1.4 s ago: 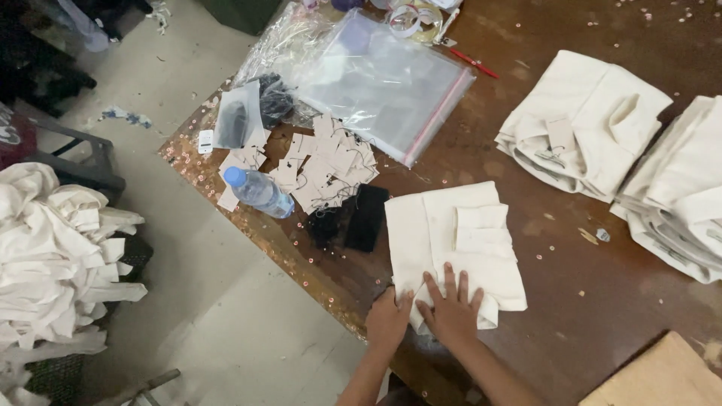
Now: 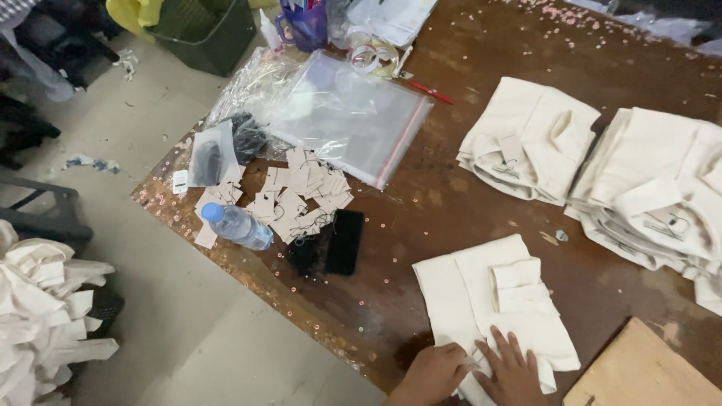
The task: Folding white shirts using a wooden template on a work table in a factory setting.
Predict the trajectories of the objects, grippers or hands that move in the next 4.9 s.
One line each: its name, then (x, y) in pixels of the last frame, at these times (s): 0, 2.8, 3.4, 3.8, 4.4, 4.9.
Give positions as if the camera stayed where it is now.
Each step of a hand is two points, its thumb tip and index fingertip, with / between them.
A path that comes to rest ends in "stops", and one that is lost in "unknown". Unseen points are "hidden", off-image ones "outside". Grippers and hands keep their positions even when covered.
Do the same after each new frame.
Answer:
folded white collared shirt: (494, 316) (522, 355) (526, 354) (517, 342) stops
left hand: (470, 368)/(461, 364) (508, 381)/(507, 385) outside/(529, 389) outside/(543, 397) outside/(547, 403) outside

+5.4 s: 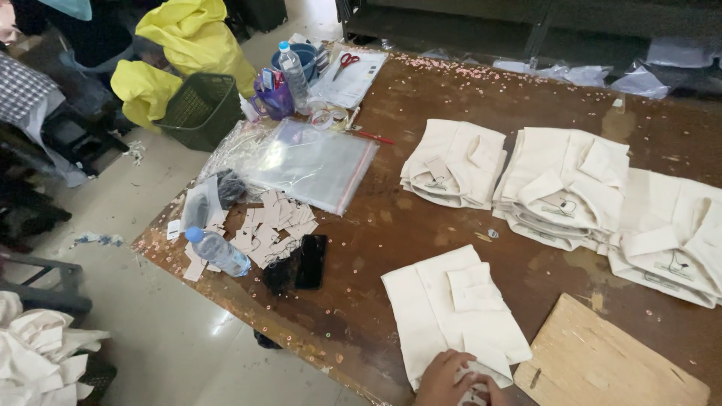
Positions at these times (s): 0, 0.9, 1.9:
folded white collared shirt: (453, 319) (454, 316) (449, 273)
left hand: (474, 373)/(474, 361) (458, 388)/(466, 359) (421, 333)/(426, 308)
right hand: (461, 398)/(470, 378) (465, 378)/(455, 362) (462, 340)/(466, 305)

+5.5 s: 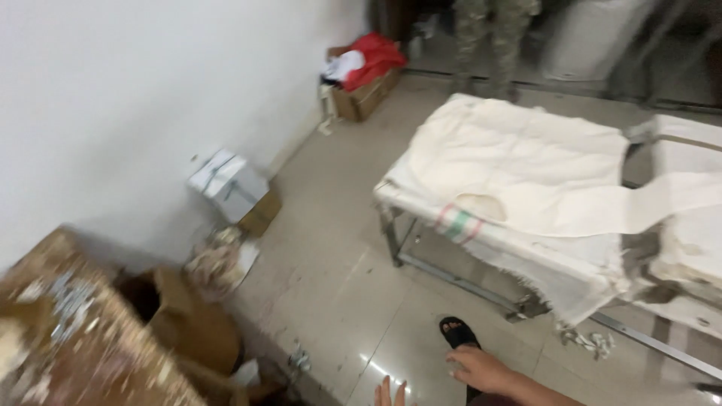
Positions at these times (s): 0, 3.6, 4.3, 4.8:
white long-sleeved shirt: (521, 164) outside outside outside
left hand: (414, 402)/(406, 384) outside outside outside
right hand: (451, 372)/(446, 363) outside outside outside

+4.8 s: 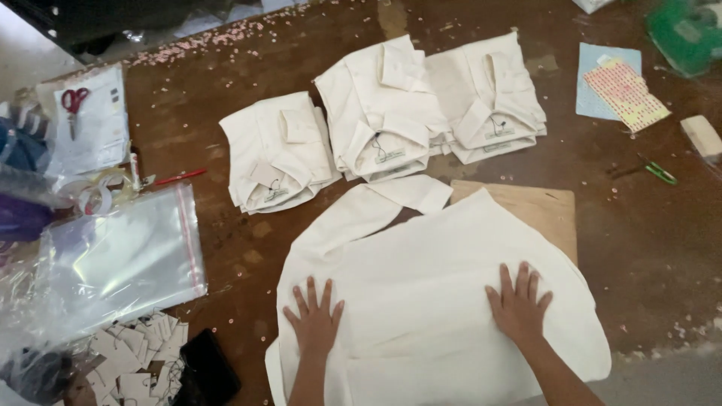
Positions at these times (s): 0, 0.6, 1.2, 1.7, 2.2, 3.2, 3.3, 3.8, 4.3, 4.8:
white long-sleeved shirt: (434, 304) (437, 293) (435, 284) (442, 292) (442, 292) (442, 292) (442, 292) (442, 292) (445, 297) (452, 319)
wooden folding template board: (536, 214) (536, 214) (535, 200) (628, 194) (405, 311) (335, 335) (336, 335) (321, 317) stops
left hand: (341, 304)/(329, 280) (335, 295)/(316, 275) (451, 288)/(451, 265) (395, 314)/(392, 294) outside/(320, 403) (278, 400)/(265, 391) (278, 400)/(266, 392) outside outside outside
right hand: (490, 288)/(503, 266) (516, 281)/(524, 258) (559, 235)/(579, 252) (651, 208)/(661, 207) (461, 298)/(464, 290) (379, 334)/(384, 311) (382, 337)/(385, 313) (483, 395)/(485, 369) outside outside

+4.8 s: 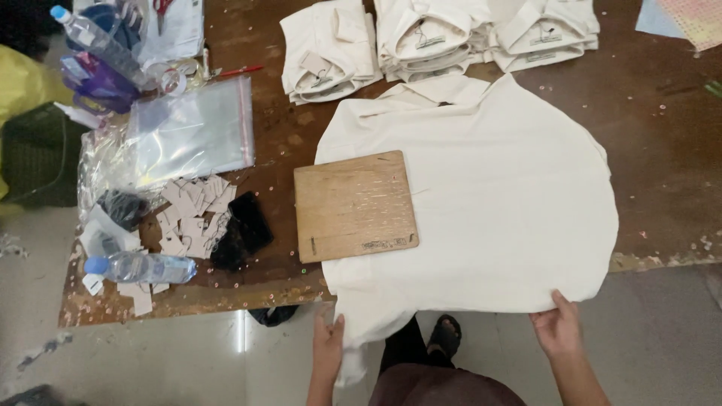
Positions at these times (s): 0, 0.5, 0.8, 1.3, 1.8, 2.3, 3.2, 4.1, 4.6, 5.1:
white long-sleeved shirt: (466, 203) (459, 173) (465, 175) (461, 172) (459, 165) (461, 169) (457, 178) (459, 201) (458, 199) (457, 187)
left hand: (340, 315)/(332, 305) (329, 215)/(310, 200) (343, 293)/(320, 284) (354, 261)/(360, 269) (387, 218)/(383, 206) (356, 207)/(352, 201) (333, 117)/(334, 126) (338, 180)/(339, 190) (338, 181)/(337, 187) (336, 186)/(335, 188)
right hand: (551, 289)/(552, 273) (484, 233)/(497, 210) (508, 240)/(518, 220) (406, 288)/(408, 245) (418, 70)/(416, 70) (529, 147)/(542, 147) (529, 100)/(527, 97) (531, 174)/(539, 161) (464, 112)/(460, 87) (450, 131)/(437, 128)

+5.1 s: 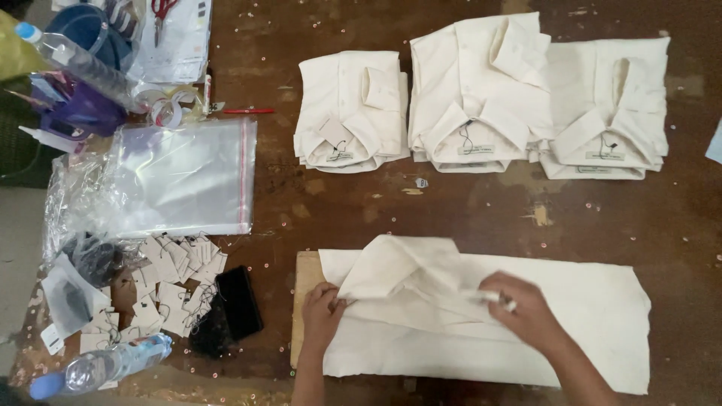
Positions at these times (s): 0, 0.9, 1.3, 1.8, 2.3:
white long-sleeved shirt: (479, 318) (456, 329) (463, 328) (486, 328) (477, 322)
left hand: (343, 300)/(341, 300) (350, 346)/(346, 323) (360, 348)/(351, 331) (473, 331)/(444, 310) outside/(647, 380)
right hand: (491, 302)/(477, 296) (369, 289)/(373, 265) (374, 286)/(377, 258) (610, 301)/(621, 272) (617, 277)/(618, 275)

